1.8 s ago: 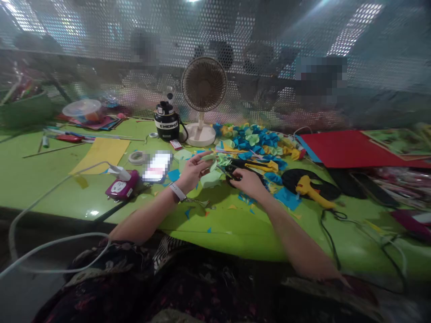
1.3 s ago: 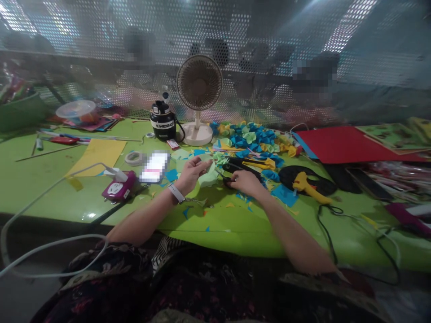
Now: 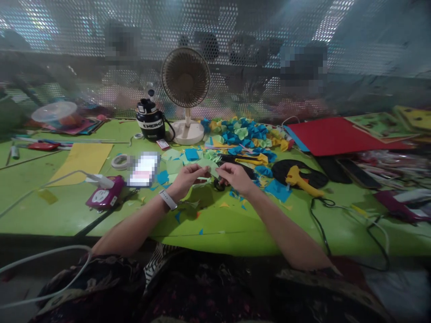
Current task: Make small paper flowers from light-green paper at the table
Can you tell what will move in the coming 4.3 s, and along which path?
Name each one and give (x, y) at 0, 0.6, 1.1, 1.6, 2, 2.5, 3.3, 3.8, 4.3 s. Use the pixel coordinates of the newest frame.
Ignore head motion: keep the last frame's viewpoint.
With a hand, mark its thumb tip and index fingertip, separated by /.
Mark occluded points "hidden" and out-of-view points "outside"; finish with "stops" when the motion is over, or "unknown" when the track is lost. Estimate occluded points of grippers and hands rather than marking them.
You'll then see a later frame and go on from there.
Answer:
light-green paper semicircle: (211, 170) (211, 171) (212, 172) (212, 175) (212, 174) (210, 173) (207, 172) (213, 181) (211, 175)
left hand: (211, 167)/(205, 175) (211, 166)/(204, 176) (210, 168)/(205, 177) (211, 172)/(206, 182) (213, 172)/(207, 181) (212, 172)/(207, 181) (209, 169)/(204, 178) (218, 182)/(214, 189) (208, 170)/(206, 175)

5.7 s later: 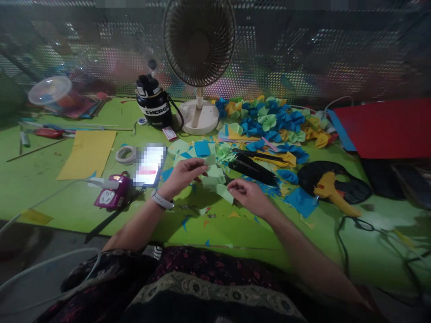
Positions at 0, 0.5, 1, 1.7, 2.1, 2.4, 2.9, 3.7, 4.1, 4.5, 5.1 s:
black scissors: (230, 182) (230, 182) (230, 182) (230, 182) (233, 185) (236, 188) hidden hidden hidden (251, 192) (251, 192)
light-green paper semicircle: (225, 193) (225, 196) (223, 189) (222, 186) (219, 192) (215, 188) (222, 214) (226, 198) (226, 189) (224, 205) (224, 205)
left hand: (209, 169)/(207, 169) (216, 179)/(210, 162) (225, 188)/(223, 183) (221, 189)/(222, 180) (219, 194)/(221, 187) (215, 191)/(217, 182) (219, 221)/(227, 212) (226, 198)/(216, 199) (231, 196)/(221, 197) (203, 165)/(206, 161) (219, 165)/(222, 160)
right hand: (227, 190)/(227, 192) (224, 193)/(222, 194) (227, 186)/(226, 183) (234, 189)/(232, 184) (238, 193)/(232, 180) (243, 198)/(236, 185) (238, 196)/(232, 185) (233, 188)/(226, 179) (230, 193)/(228, 179) (233, 190)/(231, 183) (230, 191)/(227, 186)

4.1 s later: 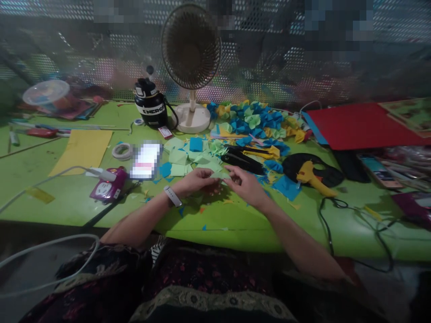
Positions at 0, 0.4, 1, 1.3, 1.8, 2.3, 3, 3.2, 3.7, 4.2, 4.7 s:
light-green paper semicircle: (220, 178) (219, 193) stops
black stapler: (243, 161) (243, 161) (243, 161) (243, 161) (243, 161) (241, 159) (240, 165) (245, 160) (279, 162) (254, 167) (269, 171)
left hand: (225, 181)/(216, 184) (198, 157)/(200, 154) (212, 159)/(215, 155) (210, 149)/(213, 137) (198, 159)/(200, 158) (195, 157)/(198, 155) (189, 158)/(192, 154) (194, 164)/(196, 157) (193, 159)/(195, 160) stops
right hand: (224, 180)/(221, 170) (226, 178)/(225, 173) (224, 180)/(220, 177) (224, 180)/(221, 178) (252, 156)/(251, 158) (242, 155)/(242, 158) (241, 167)/(242, 159) (245, 166)/(249, 158) (274, 165)/(282, 161) (251, 173)/(256, 168) (264, 176)/(269, 171)

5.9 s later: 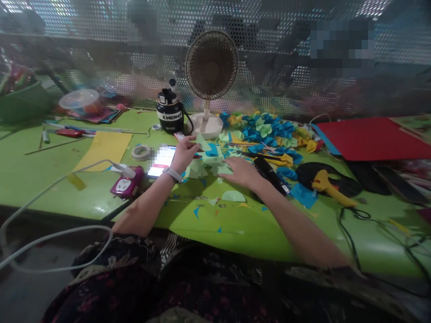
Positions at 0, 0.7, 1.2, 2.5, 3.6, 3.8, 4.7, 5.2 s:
left hand: (200, 145)/(198, 138) (198, 144)/(196, 138) (201, 144)/(199, 140) (202, 153)/(201, 156) (208, 159)/(208, 160) (208, 159)/(208, 160) (227, 167)/(224, 164) (222, 163)/(219, 162)
right hand: (220, 174)/(221, 164) (210, 167)/(211, 160) (226, 164)/(223, 160) (283, 179)/(255, 169) (240, 185)/(236, 183) (240, 181)/(234, 180) (232, 174)/(226, 168) (237, 169)/(229, 168)

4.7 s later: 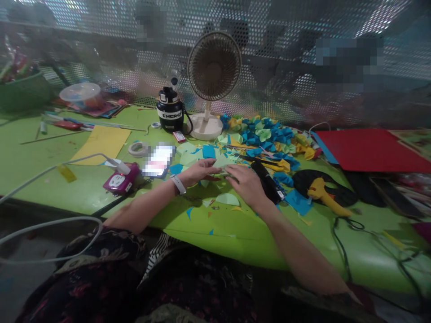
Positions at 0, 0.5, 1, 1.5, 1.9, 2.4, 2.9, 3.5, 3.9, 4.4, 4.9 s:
small light-green paper square: hidden hidden hidden hidden hidden (198, 170) (213, 174) (227, 167) stops
left hand: (223, 169)/(221, 166) (219, 164)/(216, 164) (195, 132)/(198, 133) (192, 163)/(197, 157) (190, 151)/(191, 147) (186, 172)/(189, 173) (216, 169)/(212, 167) (223, 168)/(226, 164) (229, 169)/(231, 162) stops
right hand: (229, 176)/(223, 170) (233, 171)/(226, 170) (240, 166)/(232, 164) (223, 179)/(224, 175) (225, 176)/(224, 174) (226, 178)/(223, 176) (227, 178)/(219, 168) (228, 175)/(224, 175) (232, 169)/(234, 170) stops

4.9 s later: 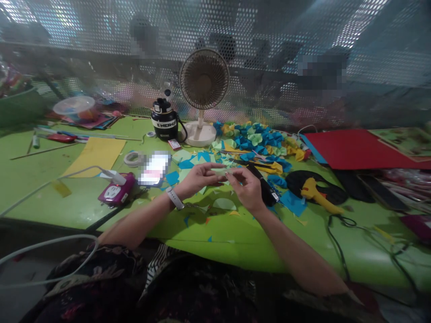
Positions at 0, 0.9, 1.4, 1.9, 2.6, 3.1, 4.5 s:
left hand: (225, 178)/(225, 167) (225, 179)/(224, 169) (225, 177)/(223, 168) (223, 179)/(221, 166) (222, 182)/(219, 173) (219, 169)/(218, 169) (223, 177)/(220, 175)
right hand: (228, 174)/(229, 176) (229, 172)/(232, 177) (225, 173)/(232, 183) (222, 175)/(230, 185) (221, 183)/(229, 187) (225, 173)/(229, 180) (227, 175)/(228, 177)

